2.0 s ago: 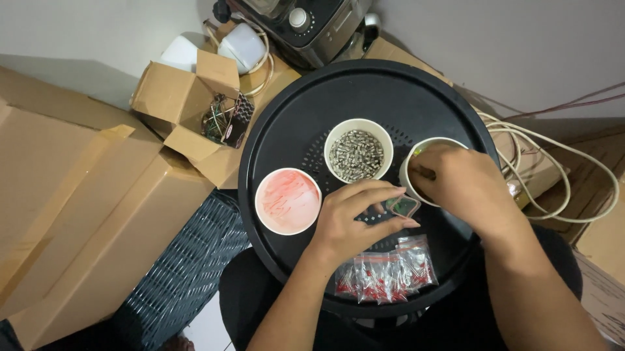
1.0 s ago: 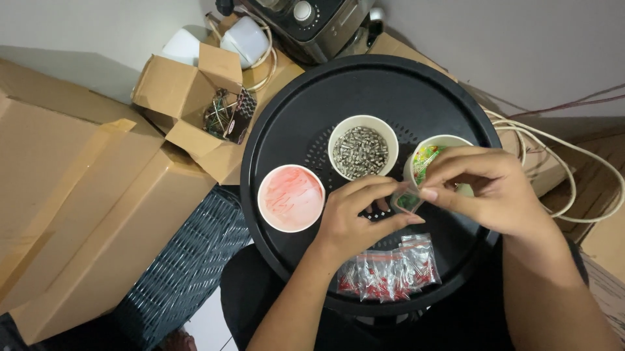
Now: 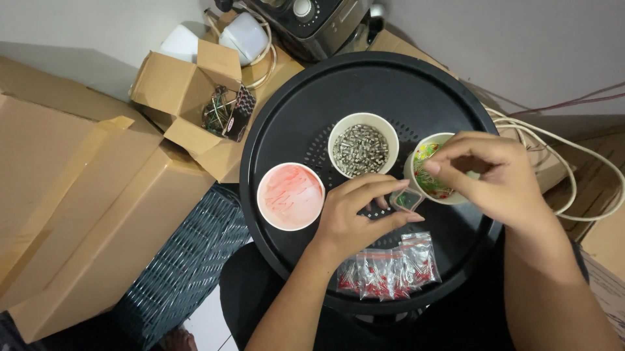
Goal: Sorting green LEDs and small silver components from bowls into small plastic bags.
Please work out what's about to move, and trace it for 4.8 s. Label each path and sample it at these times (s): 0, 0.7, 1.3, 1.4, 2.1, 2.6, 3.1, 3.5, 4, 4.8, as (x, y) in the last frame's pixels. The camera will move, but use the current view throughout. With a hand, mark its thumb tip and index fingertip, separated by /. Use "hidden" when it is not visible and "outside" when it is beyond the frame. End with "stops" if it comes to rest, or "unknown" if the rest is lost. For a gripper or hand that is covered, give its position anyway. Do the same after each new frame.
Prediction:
right hand: (426, 167)/(429, 167) (418, 172)/(437, 189) (431, 168)/(436, 174) (433, 164)/(435, 167) (449, 149)/(455, 161) (413, 196)/(420, 196) (414, 200)/(414, 194) (430, 167)/(433, 165) (424, 187)/(419, 176) (451, 153)/(455, 163)

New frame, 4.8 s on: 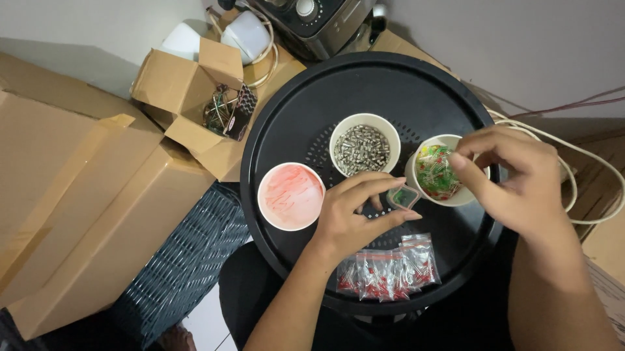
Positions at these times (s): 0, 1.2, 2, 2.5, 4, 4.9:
right hand: (453, 154)/(458, 164) (421, 197)/(425, 193) (421, 179)/(422, 174) (435, 166)/(427, 163) (424, 194)/(418, 181) (422, 196)/(419, 190)

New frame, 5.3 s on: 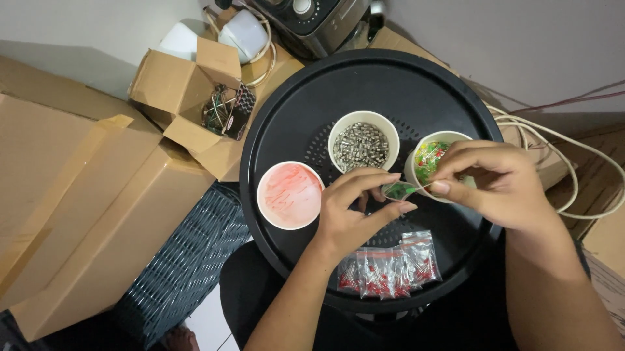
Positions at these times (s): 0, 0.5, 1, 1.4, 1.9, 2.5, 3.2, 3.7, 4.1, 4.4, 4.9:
small clear zip bag with green LEDs: (398, 191) (401, 193) (403, 194) (402, 191) (401, 193) (401, 178) (397, 181) (397, 196) (407, 177) (392, 169) (395, 168)
left hand: (409, 207)/(399, 179) (412, 210)/(400, 180) (413, 212)/(403, 180) (409, 205)/(396, 182) (392, 188)/(393, 160) (391, 185)/(391, 185) (392, 182)/(392, 180) (392, 181)/(393, 174) (407, 198)/(398, 180) (393, 189)/(387, 179) (404, 198)/(395, 175)
right hand: (431, 187)/(432, 185) (430, 195)/(434, 190) (427, 202)/(426, 190) (428, 175)/(424, 170) (415, 185)/(415, 181) (419, 177)/(417, 174) (406, 177)/(403, 175) (405, 174)/(406, 170) (423, 161)/(422, 165) (416, 181)/(410, 166) (410, 190)/(414, 185)

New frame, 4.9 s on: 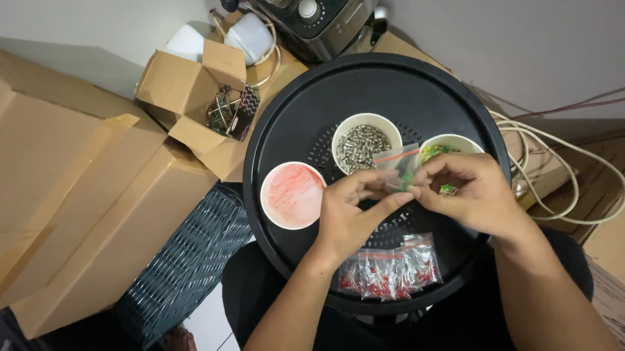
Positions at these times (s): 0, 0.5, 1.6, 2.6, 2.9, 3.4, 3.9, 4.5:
small clear zip bag with green LEDs: (398, 169) (405, 170) (391, 162) (381, 165) (381, 167) (401, 167) (404, 171) (417, 175)
left hand: (407, 198)/(398, 176) (406, 193)/(396, 165) (403, 191)/(392, 174) (393, 187)/(390, 175) (395, 188)/(390, 172) (405, 188)/(391, 167) stops
right hand: (412, 190)/(416, 186) (407, 196)/(413, 147) (410, 182)/(405, 177) (408, 186)/(405, 180) (406, 187)/(402, 177) (406, 186)/(410, 177) stops

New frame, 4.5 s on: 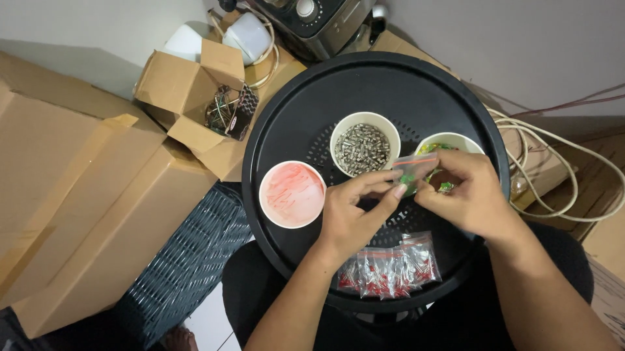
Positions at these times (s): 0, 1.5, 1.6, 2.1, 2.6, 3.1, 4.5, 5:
small clear zip bag with green LEDs: (414, 173) (410, 171) (407, 170) (403, 166) (406, 171) (407, 167) (417, 168) (407, 163)
left hand: (407, 187)/(403, 173) (394, 185)/(397, 171) (391, 182)/(394, 170) (393, 185)/(391, 165) (393, 185)/(395, 170) (392, 185)/(380, 148) (402, 195)/(386, 148) (388, 181)/(378, 150)
right hand: (408, 187)/(410, 179) (424, 184)/(409, 178) (415, 177)/(406, 175) (416, 190)/(404, 169) (412, 195)/(407, 179) (411, 192)/(403, 169) (410, 187)/(406, 176) (418, 183)/(407, 170)

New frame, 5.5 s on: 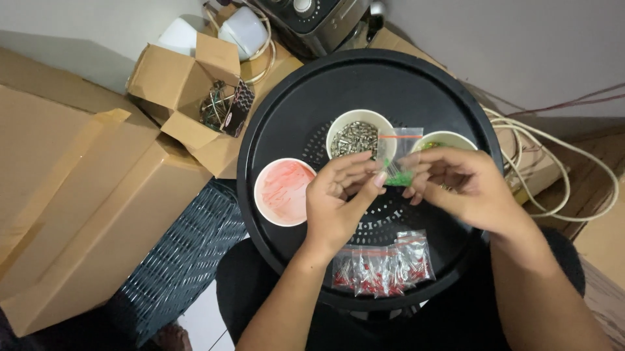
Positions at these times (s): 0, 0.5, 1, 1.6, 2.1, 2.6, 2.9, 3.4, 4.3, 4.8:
small clear zip bag with green LEDs: (399, 157) (401, 158) (401, 160) (401, 162) (403, 162) (404, 161) (404, 160) (403, 173) (412, 222) (419, 251)
left hand: (383, 180)/(372, 154) (384, 182)/(375, 155) (388, 183)/(380, 159) (388, 182)/(382, 159) (389, 182)/(383, 161) (390, 187)/(384, 158) (393, 190)/(382, 157) (393, 186)/(388, 167) (412, 211)/(409, 199) (419, 251)/(424, 240)
right hand: (414, 186)/(402, 163) (415, 187)/(402, 163) (415, 181)/(405, 163) (410, 187)/(403, 162) (407, 190)/(404, 162) (404, 191)/(400, 160) (413, 180)/(405, 159) (414, 177)/(406, 174) (423, 205)/(410, 197) (441, 178)/(436, 175)

